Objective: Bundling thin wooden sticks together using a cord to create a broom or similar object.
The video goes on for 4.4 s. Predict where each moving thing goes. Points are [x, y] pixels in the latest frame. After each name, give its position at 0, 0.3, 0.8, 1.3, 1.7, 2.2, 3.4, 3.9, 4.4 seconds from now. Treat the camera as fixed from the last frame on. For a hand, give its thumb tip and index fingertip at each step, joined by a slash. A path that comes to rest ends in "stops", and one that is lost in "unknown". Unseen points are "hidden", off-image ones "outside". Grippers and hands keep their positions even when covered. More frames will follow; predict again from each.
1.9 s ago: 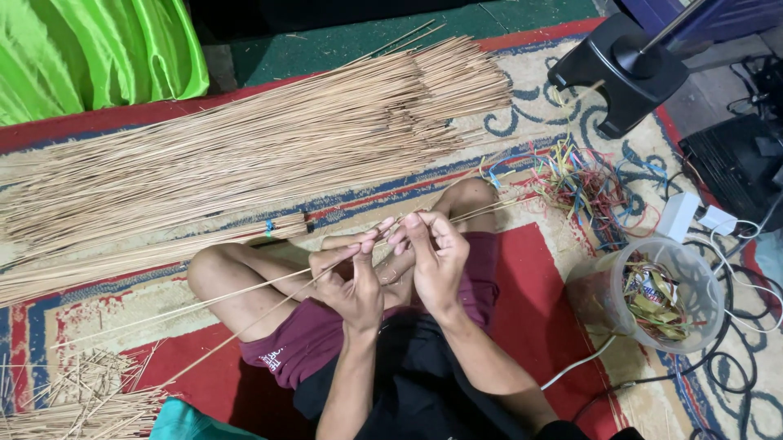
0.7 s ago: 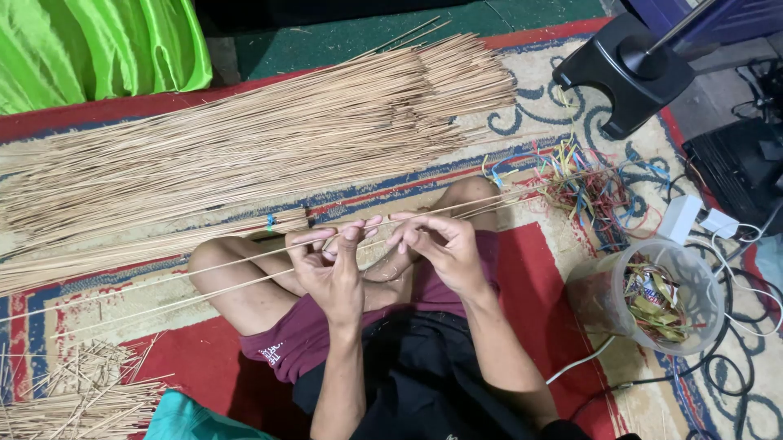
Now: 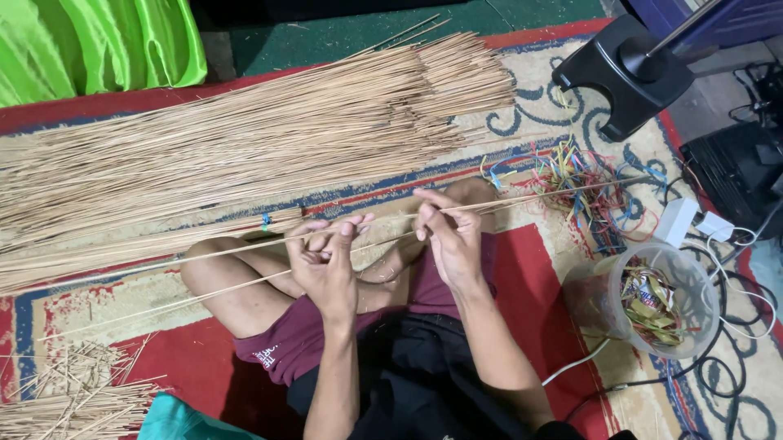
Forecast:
thin wooden stick: [324, 231] [320, 230] [309, 234] [297, 243] [288, 241] [273, 241] [230, 241] [233, 251] [231, 256]
left hand: [348, 222]/[325, 222] [356, 219]/[325, 218] [370, 236]/[343, 217] [375, 228]/[356, 224] [369, 222]/[341, 219] [369, 223]/[350, 223] [292, 222]/[277, 228] [335, 223]/[317, 228] [365, 228]/[342, 229]
right hand: [421, 210]/[415, 196] [411, 211]/[411, 196] [441, 205]/[435, 198] [421, 217]/[419, 201] [423, 212]/[418, 198] [435, 215]/[423, 203] [401, 209]/[395, 203] [443, 188]/[430, 219] [453, 192]/[412, 220]

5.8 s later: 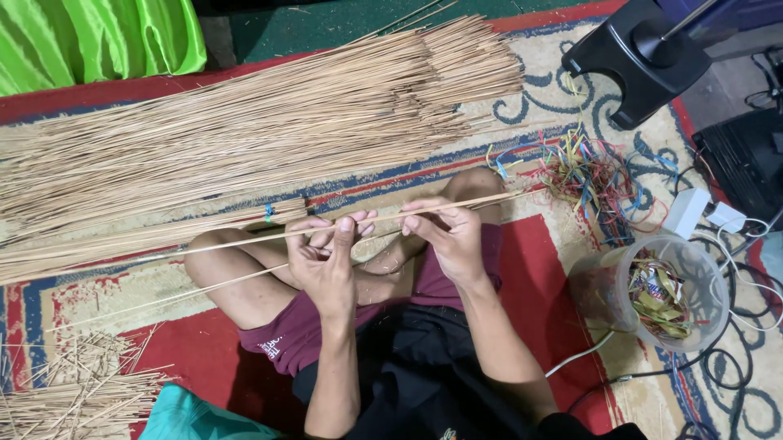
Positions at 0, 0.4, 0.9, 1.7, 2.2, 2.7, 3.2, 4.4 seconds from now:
left hand: [346, 218]/[328, 222] [371, 221]/[355, 228] [351, 218]/[335, 223] [331, 216]/[316, 222] [353, 222]/[336, 227] [339, 221]/[324, 227] [330, 224]/[314, 229] [391, 227]/[340, 215]
right hand: [405, 218]/[407, 203] [421, 200]/[418, 207] [405, 220]/[405, 201] [397, 210]/[401, 231] [396, 214]/[386, 218] [430, 207]/[411, 207] [426, 218]/[425, 232] [425, 218]/[417, 218]

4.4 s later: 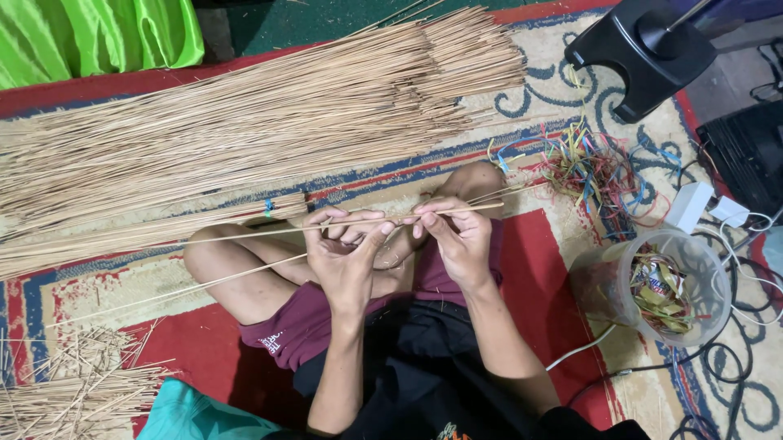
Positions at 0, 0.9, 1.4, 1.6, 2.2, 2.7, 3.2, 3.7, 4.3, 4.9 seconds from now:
thin wooden stick: [232, 237] [240, 234] [252, 288] [251, 284] [244, 252] [251, 270] [238, 247] [235, 242] [235, 243] [229, 249]
left hand: [393, 222]/[341, 210] [355, 219]/[335, 214] [381, 218]/[376, 223] [380, 216]/[374, 220] [357, 214]/[351, 217] [382, 218]/[376, 220] [378, 222]/[336, 205] [365, 221]/[335, 223] [346, 219]/[323, 225] [358, 221]/[334, 225]
right hand: [427, 214]/[419, 214] [447, 198]/[438, 196] [425, 192]/[409, 208] [415, 197]/[404, 212] [418, 206]/[410, 188] [419, 194]/[417, 207] [403, 214]/[392, 212] [421, 215]/[414, 209] [421, 217]/[411, 217] [452, 198]/[437, 197]

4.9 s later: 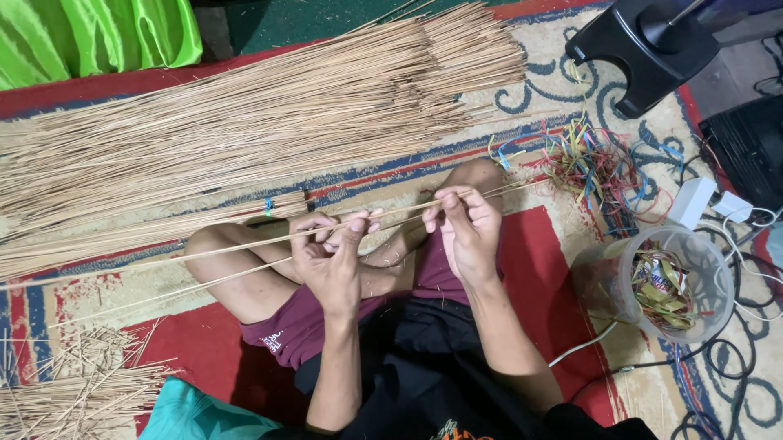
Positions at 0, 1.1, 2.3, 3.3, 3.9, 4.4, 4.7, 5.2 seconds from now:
thin wooden stick: [226, 249] [230, 274] [262, 261] [267, 261] hidden hidden hidden hidden
small bunch of thin wooden sticks: [294, 258] [294, 258] [295, 249] [301, 249] [271, 258] stops
left hand: [356, 219]/[332, 224] [371, 203]/[352, 207] [325, 248]/[326, 245] [325, 248]/[324, 248] [311, 198]/[310, 198] [316, 176]/[311, 170] [299, 142]/[303, 155] [324, 135]/[338, 140]
right hand: [451, 196]/[435, 195] [416, 196]/[408, 187] [490, 199]/[489, 197] [522, 185]/[519, 179] [452, 140]/[449, 138] [390, 145]/[390, 144] [414, 119]/[410, 127] [503, 81]/[517, 69]

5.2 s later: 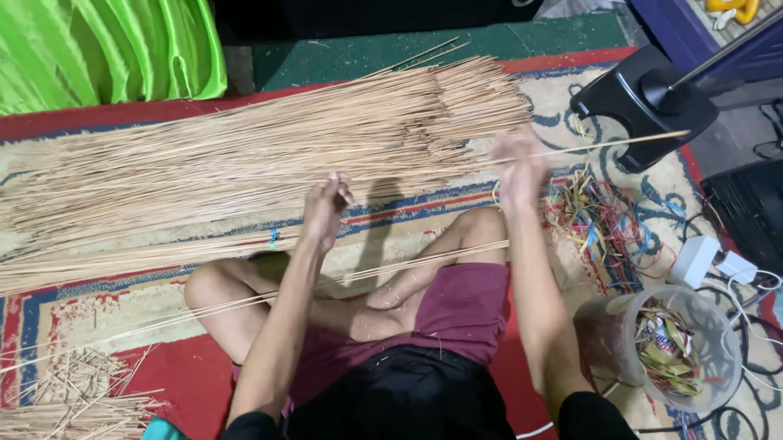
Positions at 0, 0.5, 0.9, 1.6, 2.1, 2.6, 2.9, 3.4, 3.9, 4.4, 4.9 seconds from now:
thin wooden stick: [410, 174] [439, 203] [510, 217] [545, 239] [538, 238] [543, 241] [536, 239] [536, 240] [561, 251] [558, 247] [557, 258]
left hand: [332, 175]/[346, 182] [279, 204]/[308, 201] [342, 230]/[362, 229] [363, 259]/[377, 258] [365, 265]/[371, 261] [324, 268]/[365, 263] [370, 266]/[371, 259] [366, 263]/[369, 260] [360, 262]/[376, 264] [344, 267]/[375, 258] [351, 258]/[378, 266]
right hand: [507, 136]/[521, 126] [503, 187]/[501, 178] [478, 203]/[468, 197] [445, 240]/[437, 245] [441, 248]/[433, 252] [437, 250]/[429, 255] [449, 241]/[440, 250] [443, 245]/[435, 253] [417, 262]/[414, 265] [426, 259]/[409, 266] [411, 265]/[401, 269]

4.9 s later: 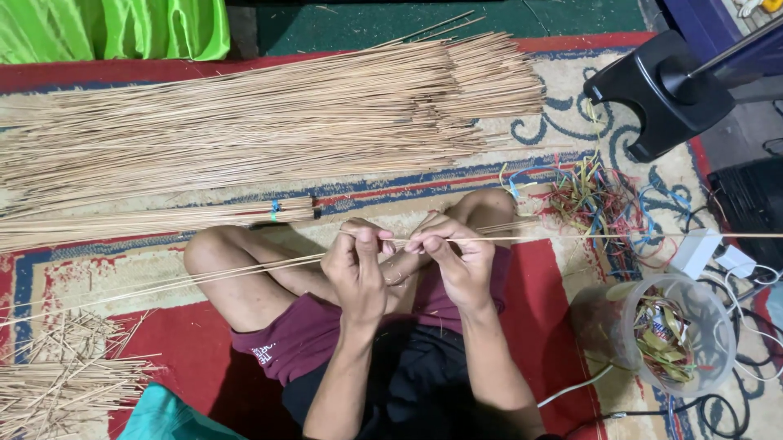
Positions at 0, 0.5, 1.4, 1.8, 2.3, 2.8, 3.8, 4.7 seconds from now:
thin wooden stick: [581, 236] [552, 219] [529, 214] [520, 218] [510, 214] [509, 210] [490, 216] [391, 229]
left hand: [366, 228]/[392, 238] [375, 223]/[388, 227] [371, 221]/[383, 220] [353, 217]/[370, 219] [353, 219]/[371, 226] [355, 221]/[378, 227] [353, 225]/[372, 223] [345, 229]/[361, 228]
right hand: [428, 238]/[415, 243] [427, 225]/[417, 235] [425, 217]/[410, 217] [430, 215]/[416, 214] [430, 215]/[418, 217] [444, 210]/[432, 190] [423, 215]/[420, 195] [418, 219]/[417, 200]

